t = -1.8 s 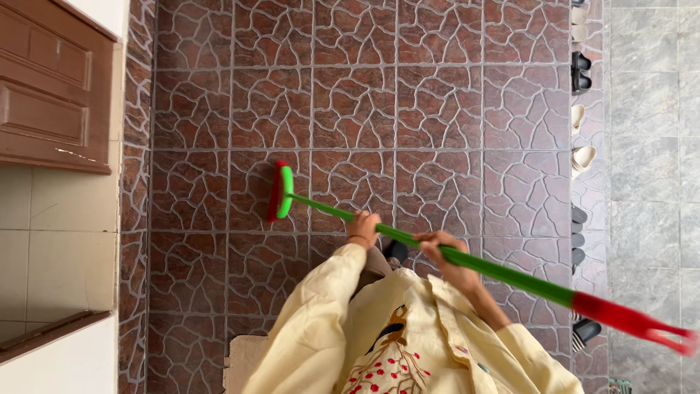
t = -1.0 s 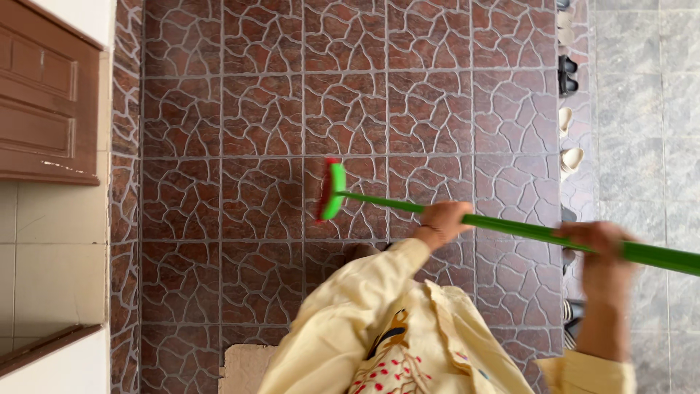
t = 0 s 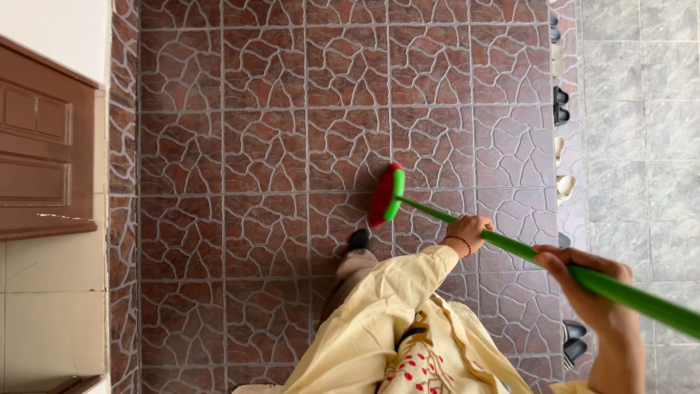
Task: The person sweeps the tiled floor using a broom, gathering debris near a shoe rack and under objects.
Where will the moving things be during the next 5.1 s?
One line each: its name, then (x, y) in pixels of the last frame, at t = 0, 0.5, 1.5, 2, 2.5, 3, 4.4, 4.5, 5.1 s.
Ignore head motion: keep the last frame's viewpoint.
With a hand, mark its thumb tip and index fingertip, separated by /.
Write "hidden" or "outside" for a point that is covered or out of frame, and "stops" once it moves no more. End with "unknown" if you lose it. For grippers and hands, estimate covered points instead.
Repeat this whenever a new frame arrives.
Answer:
green and red broom: (512, 246) (490, 231) (519, 174) (523, 135) (427, 140) (559, 117) (516, 52) (518, 48) (399, 48)
left hand: (488, 230)/(490, 232) (465, 224)/(460, 225) (493, 173)/(495, 173) (495, 149)/(485, 147) (390, 151)/(390, 146) (526, 133)/(526, 127) (493, 72)/(496, 77) (496, 63)/(496, 70) (372, 69)/(370, 68)
right hand: (546, 256)/(542, 251) (575, 245)/(555, 242) (567, 157)/(561, 156) (623, 108)/(600, 131) (456, 124)/(447, 128) (634, 84)/(618, 105) outside outside (441, 4)/(429, 22)

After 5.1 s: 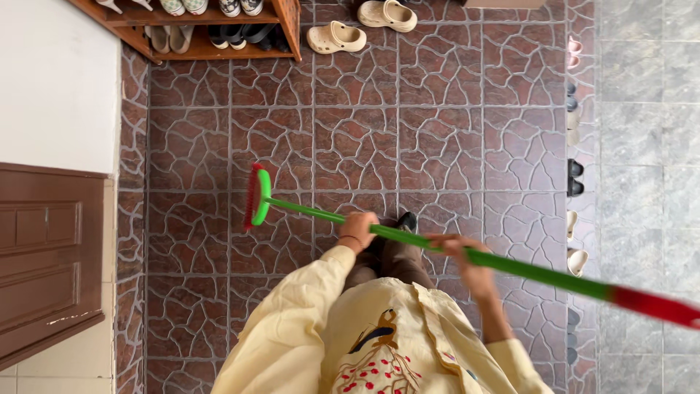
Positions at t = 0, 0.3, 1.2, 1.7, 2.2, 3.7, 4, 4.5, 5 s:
green and red broom: (407, 238) (443, 229) (501, 170) (461, 174) (575, 138) (490, 64) (428, 73) (600, 41) (627, 3)
left hand: (379, 229)/(376, 227) (410, 216)/(411, 213) (470, 173)/(451, 172) (422, 171)/(421, 172) (531, 143)/(526, 143) (453, 79)/(448, 79) (394, 83)/(393, 83) (546, 66)/(549, 65) (565, 40)/(560, 42)
right hand: (451, 243)/(438, 246) (482, 234)/(471, 229) (597, 159)/(586, 173) (518, 171)/(510, 174) outside (594, 22)/(568, 62) (465, 44)/(475, 57) outside/(682, 1) outside

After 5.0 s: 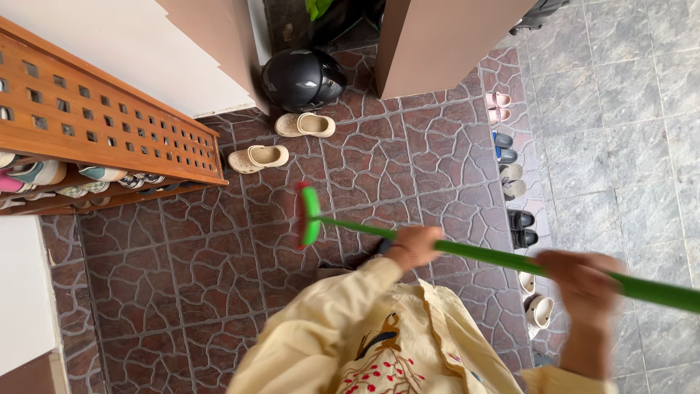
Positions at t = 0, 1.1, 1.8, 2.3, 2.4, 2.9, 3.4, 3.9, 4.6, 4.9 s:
green and red broom: (479, 254) (561, 228) (450, 198) (595, 161) (597, 157) (499, 164) (684, 128) (578, 144) outside outside
left hand: (442, 247)/(440, 245) (522, 213)/(518, 214) (415, 197)/(416, 198) (546, 169)/(544, 166) (548, 167)/(541, 167) (454, 169)/(452, 170) (617, 135)/(614, 138) (517, 150)/(516, 148) (648, 162)/(653, 158) (680, 180)/(684, 177)
right hand: (586, 273)/(564, 286) outside/(687, 288) (496, 187)/(491, 201) outside outside (554, 142)/(548, 156) outside (673, 120)/(657, 140) outside outside

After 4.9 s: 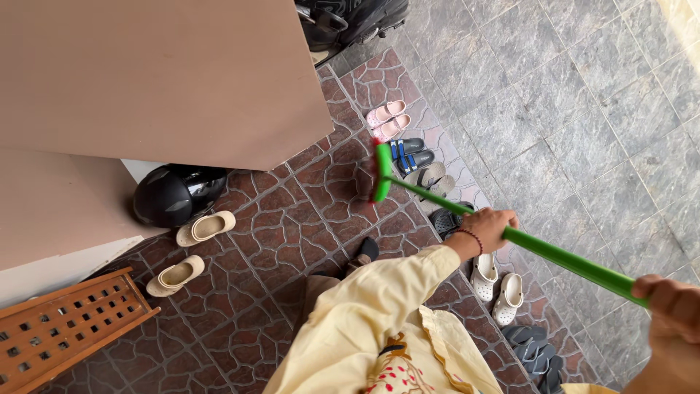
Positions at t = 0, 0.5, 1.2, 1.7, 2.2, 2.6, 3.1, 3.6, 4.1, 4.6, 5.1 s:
green and red broom: (549, 252) (419, 256) (536, 264) (473, 256) (435, 299) outside outside outside (334, 321) outside outside
left hand: (508, 238)/(512, 233) (384, 253)/(386, 245) (506, 246)/(513, 236) (445, 245)/(457, 240) (435, 274)/(442, 273) (349, 391)/(353, 387) outside (250, 362)/(255, 368) (339, 288)/(356, 283) outside outside
right hand: (647, 275)/(636, 305) (470, 249)/(473, 273) (602, 311)/(593, 339) (543, 283)/(530, 312) (455, 363)/(437, 350) outside outside outside (321, 365)/(324, 362) outside outside

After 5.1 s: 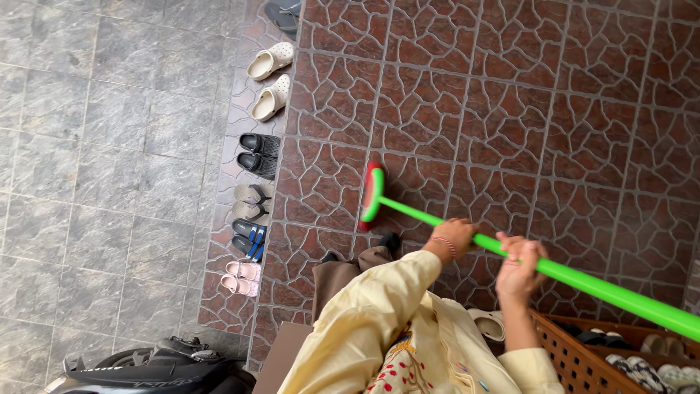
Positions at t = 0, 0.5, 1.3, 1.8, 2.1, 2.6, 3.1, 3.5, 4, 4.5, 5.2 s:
green and red broom: (494, 246) (401, 215) (506, 177) (399, 172) (362, 165) (524, 99) (512, 101) (415, 115) (494, 72) (510, 73) (382, 98)
left hand: (478, 248)/(477, 235) (377, 211)/(374, 200) (484, 187)/(483, 175) (378, 177)/(379, 164) (337, 164)/(338, 155) (478, 118)/(491, 104) (471, 118)/(482, 105) (389, 119)/(391, 111) (451, 93)/(457, 80) (487, 96)/(492, 85) (358, 105)/(364, 97)
right hand: (527, 244)/(520, 251) (425, 217)/(416, 217) (545, 155)/(531, 173) (426, 161)/(415, 164) (378, 163)/(374, 158) (579, 54)/(564, 64) (553, 71)/(539, 78) (436, 107)/(428, 109) (546, 39)/(526, 48) (536, 36)/(526, 44) (403, 83)/(392, 86)

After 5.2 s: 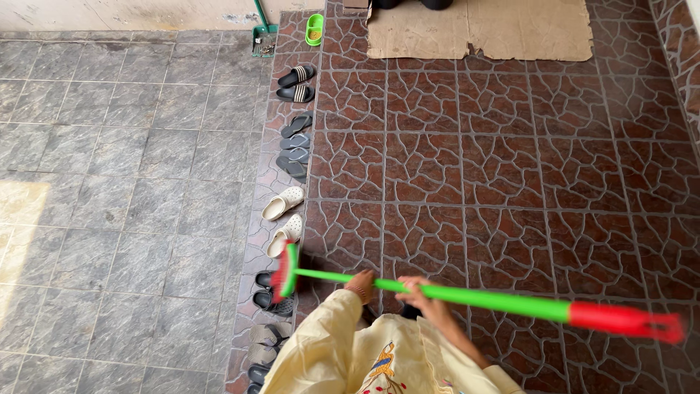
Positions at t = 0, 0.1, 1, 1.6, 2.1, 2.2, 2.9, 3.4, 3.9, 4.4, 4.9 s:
green and red broom: (394, 286) (386, 289) (496, 282) (377, 298) (495, 261) (507, 261) (448, 275) (401, 281) (511, 269) (484, 279) (386, 289)
left hand: (371, 285)/(376, 276) (365, 289)/(370, 279) (486, 288)/(478, 274) (363, 294)/(361, 281) (480, 268)/(469, 256) (495, 269)/(486, 257) (429, 280)/(427, 266) (378, 282)/(376, 274) (492, 276)/(487, 263) (465, 284)/(458, 272) (366, 288)/(364, 278)
right hand: (413, 283)/(402, 281) (408, 289)/(399, 286) (513, 279)/(506, 276) (394, 305)/(389, 297) (536, 249)/(524, 251) (540, 249)/(534, 248) (475, 267)/(467, 265) (421, 286)/(415, 279) (540, 263)/(535, 258) (511, 273)/(507, 272) (400, 298)/(397, 293)

